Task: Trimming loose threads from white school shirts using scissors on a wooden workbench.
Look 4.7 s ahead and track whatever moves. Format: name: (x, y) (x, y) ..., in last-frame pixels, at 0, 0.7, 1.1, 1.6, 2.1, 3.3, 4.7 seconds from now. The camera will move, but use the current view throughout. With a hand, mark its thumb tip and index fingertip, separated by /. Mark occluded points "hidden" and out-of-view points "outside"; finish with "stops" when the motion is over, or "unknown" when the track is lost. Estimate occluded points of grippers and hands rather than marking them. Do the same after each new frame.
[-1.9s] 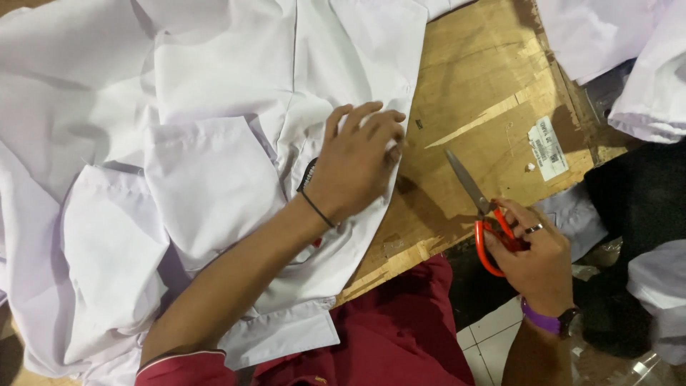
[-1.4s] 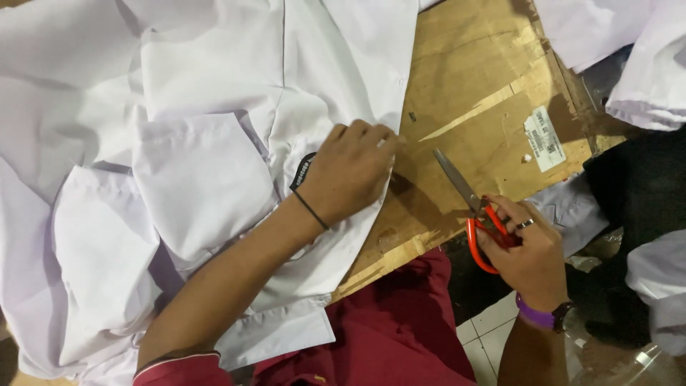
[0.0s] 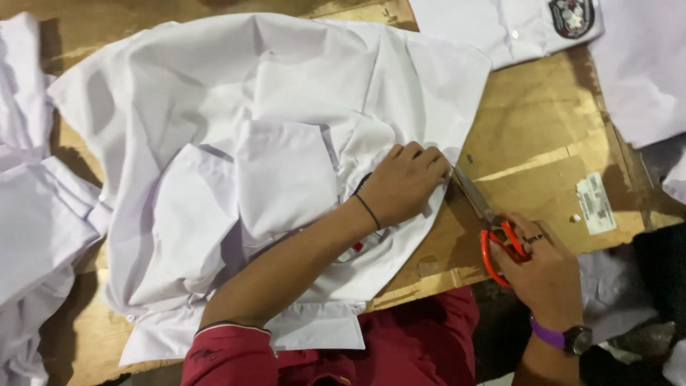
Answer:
red-handled scissors: (492, 219) (491, 232) (503, 209) (507, 228) (488, 222) (497, 173) (527, 178)
left hand: (439, 197)/(438, 174) (435, 175)/(438, 176) (440, 179)/(439, 176) (441, 178)/(438, 177) (440, 177)/(437, 176) (324, 211)/(325, 204) (460, 128)/(464, 117)
right hand: (493, 244)/(503, 214) (491, 260)/(508, 227) (502, 236)/(523, 202) (506, 255)/(523, 215) (500, 250)/(511, 213) (506, 200)/(511, 166) (530, 201)/(541, 168)

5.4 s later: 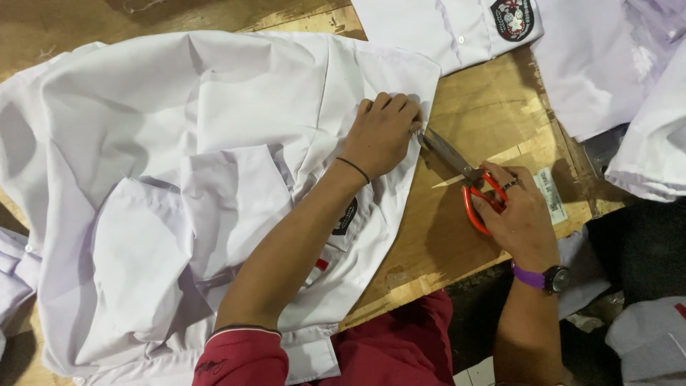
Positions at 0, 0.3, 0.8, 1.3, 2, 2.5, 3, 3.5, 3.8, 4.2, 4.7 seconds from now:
red-handled scissors: (474, 177) (473, 175) (472, 172) (473, 173) (464, 166) (475, 165) (500, 178) (490, 182) (488, 184) (484, 190) (504, 169)
white school shirt with badge: (223, 198) (222, 198) (223, 199) (222, 199) (223, 199) (221, 198) (227, 209) (227, 209) (227, 209) (224, 207) (221, 215)
left hand: (419, 123)/(411, 120) (417, 125)/(412, 120) (421, 123)/(411, 123) (416, 129)/(415, 128) (416, 125)/(412, 122) (400, 116)/(412, 108) (415, 237)/(408, 183) (442, 303)/(454, 285) (413, 316)/(430, 283) (361, 293)/(375, 261) (337, 329)/(350, 295)
right hand: (474, 199)/(485, 164) (473, 198)/(486, 164) (476, 193)/(485, 160) (477, 195)/(489, 162) (469, 185)/(476, 152) (484, 185)/(486, 152) (500, 196)/(507, 168) (491, 195)/(499, 169) (488, 195)/(493, 174) (487, 207)/(493, 178) (505, 186)/(517, 157)

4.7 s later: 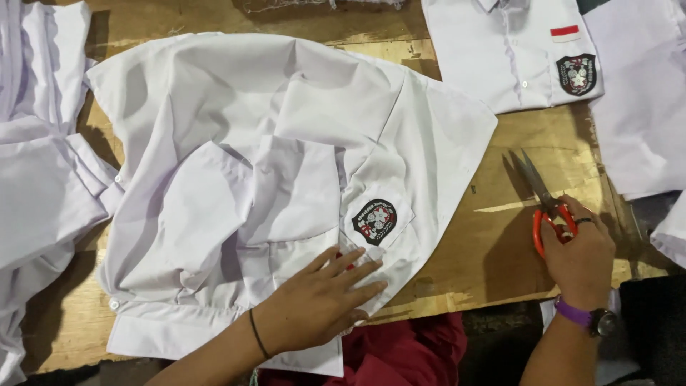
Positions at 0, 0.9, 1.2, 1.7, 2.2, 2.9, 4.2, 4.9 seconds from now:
red-handled scissors: (550, 205) (546, 200) (546, 200) (546, 200) (547, 197) hidden (268, 141) (284, 178)
white school shirt with badge: (281, 188) (293, 189) (289, 171) (288, 181) (291, 183) (276, 188) (267, 192) (274, 191)
left hand: (364, 315)/(382, 285) (266, 245)/(256, 230) (244, 210)/(238, 200) (253, 233)/(260, 199) (228, 132)/(214, 103) (185, 125)/(180, 122) (183, 152)/(193, 139) (200, 148)/(192, 133)
right hand: (546, 224)/(562, 199) (460, 148)/(475, 120) (469, 179)/(493, 158) (514, 230)/(528, 232) (558, 216)/(561, 203) (569, 219)/(575, 195) (276, 159)/(278, 141) (305, 204)/(304, 179)

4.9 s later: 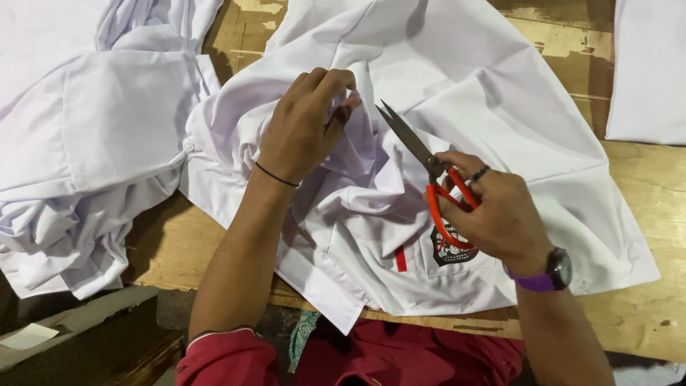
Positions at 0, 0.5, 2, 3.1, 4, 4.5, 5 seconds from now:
red-handled scissors: (434, 166) (421, 154) (391, 140) (461, 129) (430, 153) (420, 153) (416, 152)
left hand: (342, 107)/(346, 91) (343, 91)/(345, 86) (349, 93)/(344, 94) (283, 60)/(249, 12) (354, 92)/(356, 89) (353, 91)/(348, 94) (351, 90)/(347, 98)
right hand: (436, 196)/(441, 169) (417, 181)/(432, 140) (402, 161)/(402, 126) (455, 158)/(465, 121) (429, 184)/(434, 143) (420, 175)/(426, 141) (413, 175)/(421, 139)

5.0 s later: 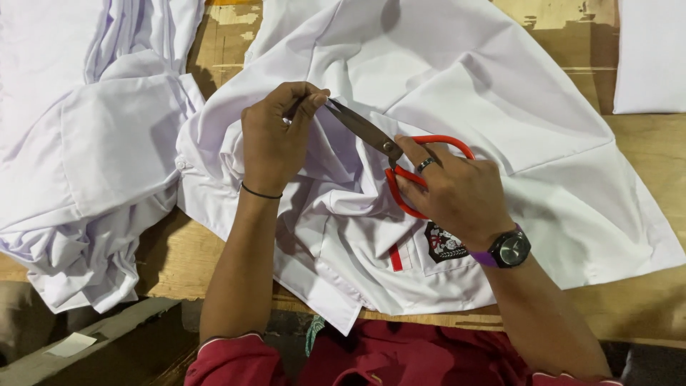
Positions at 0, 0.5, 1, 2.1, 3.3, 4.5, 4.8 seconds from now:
red-handled scissors: (392, 151) (386, 150) (381, 150) (377, 144) (379, 142) (411, 135) (402, 149)
left hand: (322, 94)/(320, 102) (321, 94)/(320, 103) (328, 97)/(326, 105) (317, 90)/(316, 97) (321, 95)/(303, 74) (323, 101)/(328, 98) (316, 91)/(318, 93)
right hand: (398, 173)/(401, 136) (395, 173)/(395, 138) (389, 173)/(390, 137) (382, 166)/(384, 130) (383, 167)/(386, 129) (407, 162)/(419, 122) (403, 173)/(406, 135)

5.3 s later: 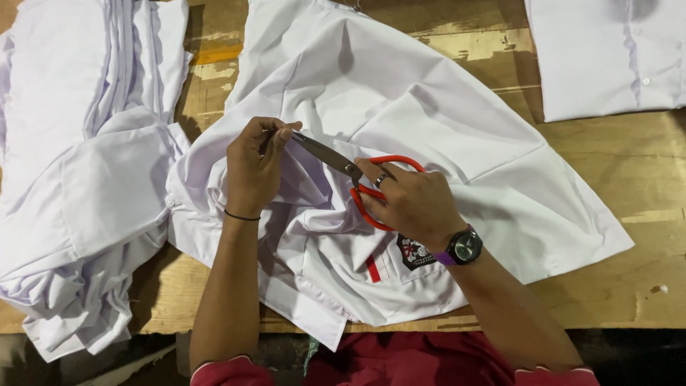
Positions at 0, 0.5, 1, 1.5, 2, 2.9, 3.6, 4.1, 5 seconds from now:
red-handled scissors: (354, 173) (351, 174) (349, 173) (345, 174) (342, 172) (334, 168) (355, 156) (638, 148) (514, 144)
white school shirt with badge: (348, 182) (349, 182) (346, 183) (346, 185) (344, 182) (345, 178) (354, 175) (354, 175) (363, 181)
left hand: (285, 125)/(286, 133) (288, 125)/(288, 132) (288, 128)/(288, 133) (291, 130)/(293, 137) (292, 132)/(294, 136) (292, 131)/(290, 137) (224, 113)/(230, 117) (544, 350)/(535, 349) (295, 173)/(292, 172)
right hand: (363, 195)/(360, 163) (361, 196)/(357, 162) (360, 197)/(354, 163) (358, 197)/(350, 163) (356, 195)/(347, 161) (353, 193)/(341, 158) (359, 184)/(362, 144) (613, 162)/(641, 137) (514, 175)/(520, 137)

